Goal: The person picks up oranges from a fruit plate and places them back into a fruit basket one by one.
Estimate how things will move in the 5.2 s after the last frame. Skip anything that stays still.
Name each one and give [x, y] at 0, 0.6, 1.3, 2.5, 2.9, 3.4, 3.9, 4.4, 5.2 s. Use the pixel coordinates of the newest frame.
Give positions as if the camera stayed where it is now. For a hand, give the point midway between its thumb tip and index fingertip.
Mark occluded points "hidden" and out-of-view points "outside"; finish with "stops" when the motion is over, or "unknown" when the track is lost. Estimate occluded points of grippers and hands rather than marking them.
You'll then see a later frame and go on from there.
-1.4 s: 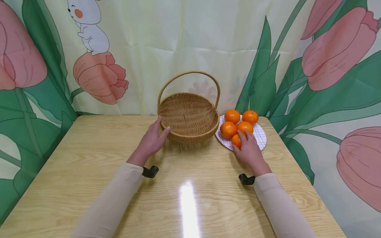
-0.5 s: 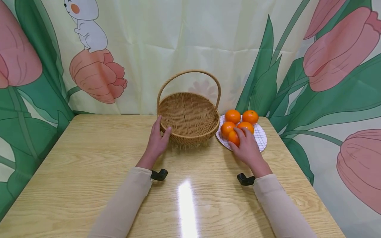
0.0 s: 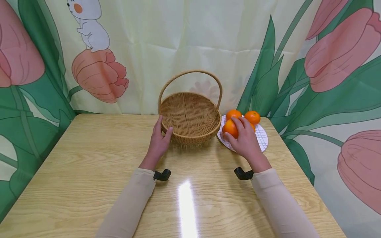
orange: [230, 129] [223, 121] [212, 118] [194, 125] [192, 129] [191, 131] [187, 129] [184, 127] [184, 127]
right hand: [232, 126] [223, 117] [210, 115] [194, 123] [192, 127] [191, 131] [192, 127] [197, 123] [217, 117]

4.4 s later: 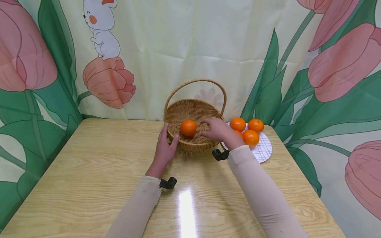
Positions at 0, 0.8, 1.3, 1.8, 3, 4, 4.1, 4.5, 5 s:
orange: [235, 138] [235, 138] [235, 138] [235, 138] [235, 138] [232, 137] [233, 137] [233, 134] [234, 129]
right hand: [201, 128] [221, 123] [232, 126] [234, 130] [231, 135] [231, 137] [231, 136] [233, 133] [235, 129]

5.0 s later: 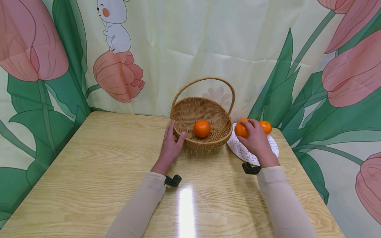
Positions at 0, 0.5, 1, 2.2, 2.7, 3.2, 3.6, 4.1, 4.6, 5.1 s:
orange: [242, 130] [241, 126] [238, 124] [222, 124] [218, 128] [213, 131] [208, 133] [207, 135] [203, 135] [197, 135]
right hand: [242, 130] [241, 126] [238, 123] [222, 124] [216, 128] [211, 130] [208, 132] [207, 135] [208, 135] [212, 133]

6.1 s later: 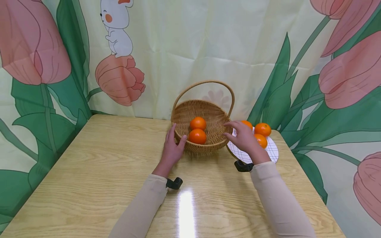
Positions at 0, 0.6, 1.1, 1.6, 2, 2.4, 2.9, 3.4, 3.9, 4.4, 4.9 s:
orange: [258, 142] [258, 142] [258, 142] [258, 142] [258, 142] [258, 142] [258, 142] [256, 141] [252, 138] [249, 135] [244, 130]
right hand: [227, 130] [238, 130] [248, 135] [252, 136] [255, 137] [255, 138] [256, 140] [255, 141] [252, 137] [249, 133] [245, 129]

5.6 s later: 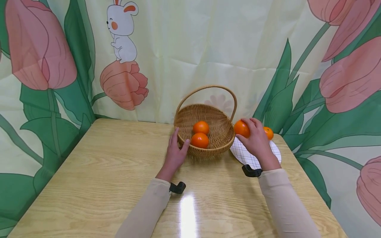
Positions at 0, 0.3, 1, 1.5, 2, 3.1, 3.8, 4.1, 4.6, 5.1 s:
orange: [242, 129] [239, 127] [231, 126] [225, 128] [221, 129] [215, 135] [215, 137] stops
right hand: [242, 127] [239, 126] [231, 124] [224, 127] [220, 128] [214, 135] [214, 136] [215, 135] [217, 134] [221, 132]

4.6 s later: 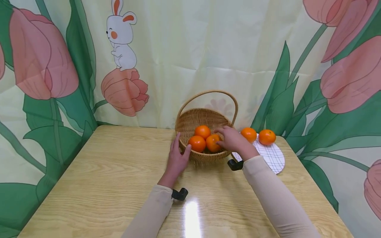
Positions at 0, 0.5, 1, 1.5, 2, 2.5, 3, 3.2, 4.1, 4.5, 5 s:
right hand: [217, 138] [222, 136] [228, 134] [236, 132] [241, 129] [243, 128] [246, 129] [246, 130] [246, 133] stops

